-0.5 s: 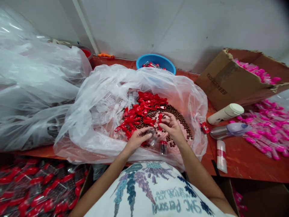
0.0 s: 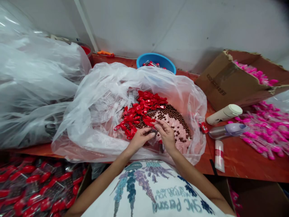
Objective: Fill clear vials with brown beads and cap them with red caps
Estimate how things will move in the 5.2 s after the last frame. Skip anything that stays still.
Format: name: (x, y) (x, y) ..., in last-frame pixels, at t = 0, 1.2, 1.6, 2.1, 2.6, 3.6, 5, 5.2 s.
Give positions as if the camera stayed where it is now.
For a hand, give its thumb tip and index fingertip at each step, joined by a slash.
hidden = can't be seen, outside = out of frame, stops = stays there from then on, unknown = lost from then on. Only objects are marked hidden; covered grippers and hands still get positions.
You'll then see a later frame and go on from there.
clear vial with brown beads: (153, 133) (154, 136) (152, 140) (151, 142) (151, 141) (162, 148) stops
red cap: (153, 124) (156, 130) (153, 133) (152, 134) (153, 134) (163, 141) stops
clear uncapped vial: hidden hidden hidden hidden hidden (156, 137) (175, 116) (167, 113)
left hand: (156, 135)/(158, 130) (152, 130)/(157, 130) (150, 124)/(162, 130) (154, 125)/(161, 129) (155, 129)/(159, 126) (155, 138)/(155, 131) (161, 135)/(160, 134) (160, 135)/(160, 133)
right hand: (156, 126)/(155, 120) (152, 142)/(155, 128) (152, 147)/(154, 128) (151, 147)/(151, 133) (152, 146)/(153, 129) (167, 139)/(164, 135) (177, 117)/(174, 115) (168, 116)/(166, 112)

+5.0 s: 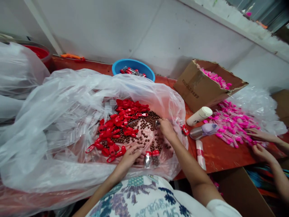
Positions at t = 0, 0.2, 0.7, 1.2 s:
clear uncapped vial: (158, 124) (150, 122) (143, 128) (139, 134)
left hand: (144, 150)/(144, 147) (144, 149)/(144, 146) (134, 137)/(134, 129) (134, 138)/(137, 132)
right hand: (161, 124)/(158, 122) (152, 125)/(148, 121) (138, 132)/(142, 126) (135, 139)/(140, 132)

